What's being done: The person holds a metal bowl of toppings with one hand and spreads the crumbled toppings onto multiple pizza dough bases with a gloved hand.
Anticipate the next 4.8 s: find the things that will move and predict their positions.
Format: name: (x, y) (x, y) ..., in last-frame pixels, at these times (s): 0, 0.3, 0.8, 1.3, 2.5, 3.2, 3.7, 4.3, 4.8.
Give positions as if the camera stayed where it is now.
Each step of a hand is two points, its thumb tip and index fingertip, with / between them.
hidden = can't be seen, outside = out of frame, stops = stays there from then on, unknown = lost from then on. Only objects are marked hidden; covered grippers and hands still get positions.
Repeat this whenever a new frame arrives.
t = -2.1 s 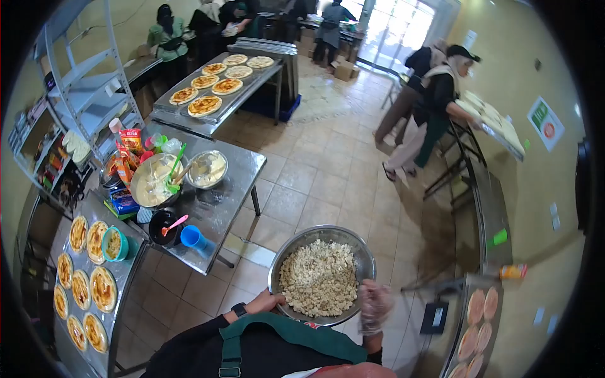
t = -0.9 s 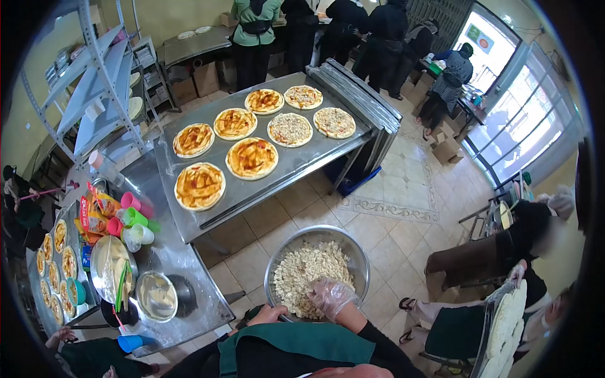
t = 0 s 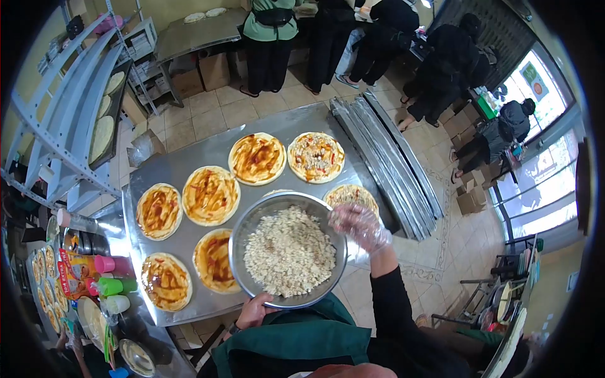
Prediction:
large metal bowl of crumbled topping: (288, 249) (274, 228) (263, 220) (270, 205) (289, 201) (272, 211) (266, 217) stops
left hand: (270, 296)/(273, 290) (278, 274)/(278, 268) (275, 258)/(271, 255) (277, 244)/(272, 242) (295, 241)/(295, 241) (285, 249)/(280, 248) (280, 258)/(278, 256) (277, 257)/(279, 257) (278, 261)/(281, 261)
right hand: (344, 214)/(338, 211) (342, 155)/(340, 154) (324, 137)/(324, 138) (328, 125)/(326, 122) (337, 150)/(331, 149) (335, 142)/(333, 141) (322, 135)/(322, 133) (300, 134)/(298, 134) (306, 148)/(302, 146)

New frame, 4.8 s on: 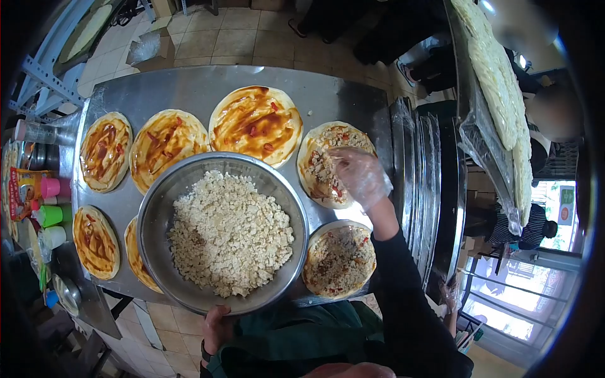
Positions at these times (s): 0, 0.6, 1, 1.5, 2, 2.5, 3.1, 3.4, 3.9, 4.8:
large metal bowl of crumbled topping: (223, 233) (218, 238) (217, 237) (238, 233) (251, 246) (260, 243) (238, 245) (232, 248) stops
left hand: (221, 308)/(226, 306) (218, 312)/(223, 311) (218, 310)/(221, 307) (235, 310)/(237, 302) (245, 317)/(241, 301) (250, 312)/(253, 310) (239, 316)/(239, 311) (238, 320)/(231, 316) (243, 320)/(236, 315) (242, 320)/(236, 319)
right hand: (337, 162)/(333, 154) (309, 114)/(309, 112) (324, 171)/(322, 166) (278, 256)/(263, 242) (284, 267)/(263, 250) (296, 266)/(284, 256) (344, 196)/(339, 188) (347, 195)/(344, 187) (365, 196)/(363, 187) (336, 160)/(330, 155)

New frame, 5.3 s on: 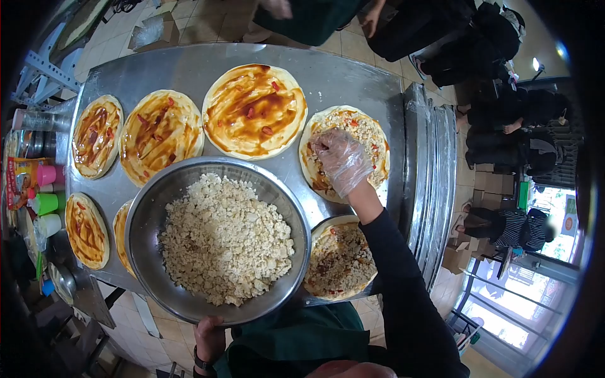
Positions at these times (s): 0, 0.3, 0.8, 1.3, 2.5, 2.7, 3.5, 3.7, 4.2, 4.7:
large metal bowl of crumbled topping: (217, 241) (219, 240) (237, 236) (237, 242) (227, 243) (226, 243) (239, 228) (260, 227) (277, 228) (261, 229)
left hand: (222, 319)/(222, 319) (227, 320)/(221, 318) (232, 318)/(233, 314) (231, 321)/(230, 312) (228, 322)/(230, 318) (224, 319)/(226, 311) (237, 312)/(233, 304) (248, 312)/(247, 309) (258, 311)/(263, 308) (248, 314)/(245, 307)
right hand: (318, 147)/(319, 142) (326, 166)/(325, 159) (272, 273)/(252, 256) (325, 232)/(320, 216) (336, 177)/(334, 173) (356, 155)/(353, 149) (361, 213)/(351, 189) (324, 240)/(300, 228) (327, 250)/(325, 239) (395, 166)/(396, 161)

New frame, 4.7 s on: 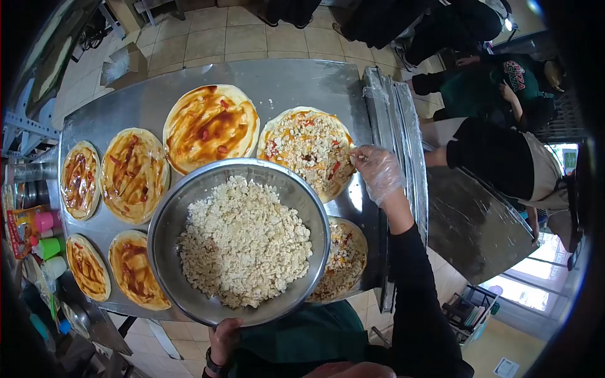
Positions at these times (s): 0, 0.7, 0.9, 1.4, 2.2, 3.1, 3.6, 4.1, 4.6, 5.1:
large metal bowl of crumbled topping: (239, 242) (221, 251) (214, 252) (211, 252) (233, 250) (215, 254) (212, 262) (193, 274) (184, 306) (185, 316)
left hand: (240, 323)/(235, 317) (223, 328)/(221, 314) (219, 330)/(219, 317) (216, 330)/(220, 320) (231, 321)/(235, 325) (217, 325)/(222, 322) (228, 336)/(227, 335) (225, 347)/(214, 345) (193, 365)/(195, 360) (182, 367)/(181, 360)
right hand: (357, 158)/(357, 153) (318, 117)/(315, 114) (300, 113)/(296, 110) (323, 158)/(322, 155) (283, 267)/(259, 251) (340, 189)/(337, 184) (301, 157)/(300, 150) (281, 183)/(270, 170) (197, 338)/(178, 316) (202, 365)/(192, 346)

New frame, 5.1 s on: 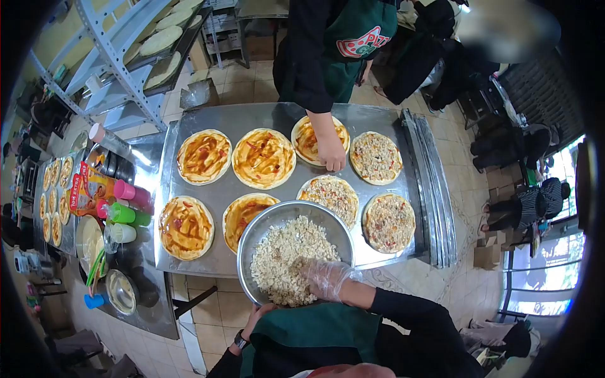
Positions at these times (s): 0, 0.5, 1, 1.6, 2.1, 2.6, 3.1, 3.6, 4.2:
large metal bowl of crumbled topping: (296, 255) (301, 248) (313, 241) (314, 235) (298, 230) (297, 191) (274, 204) (270, 209) (271, 212)
left hand: (274, 314)/(275, 306) (277, 301)/(275, 293) (287, 289)/(284, 278) (288, 281)/(287, 275) (279, 268)/(283, 268) (283, 234)/(290, 237) (265, 249)/(267, 249) (264, 257)/(266, 256) (264, 261)/(268, 263)
right hand: (311, 289)/(304, 272) (306, 280)/(292, 256) (323, 268)/(318, 258) (328, 247)/(324, 241) (312, 213)/(308, 209) (322, 152)/(316, 145) (324, 117)/(323, 113) (307, 138)/(301, 132) (315, 134)/(312, 133)

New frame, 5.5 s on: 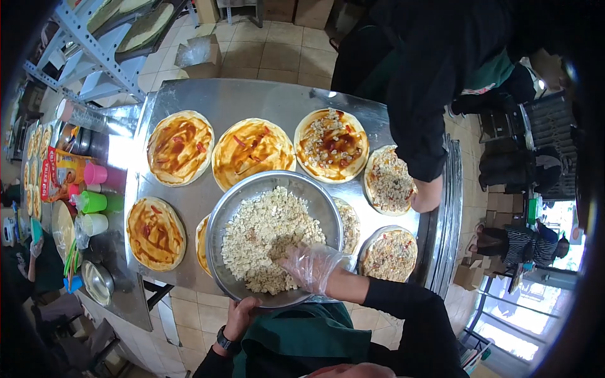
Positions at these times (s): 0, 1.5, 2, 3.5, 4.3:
left hand: (253, 300)/(256, 297) (247, 309)/(249, 306) (247, 308)/(252, 310) (262, 313)/(261, 310) (258, 297)/(261, 296)
right hand: (297, 277)/(284, 261) (358, 130)/(358, 124) (358, 117)/(354, 114) (306, 281)/(299, 269) (344, 148)/(345, 142)

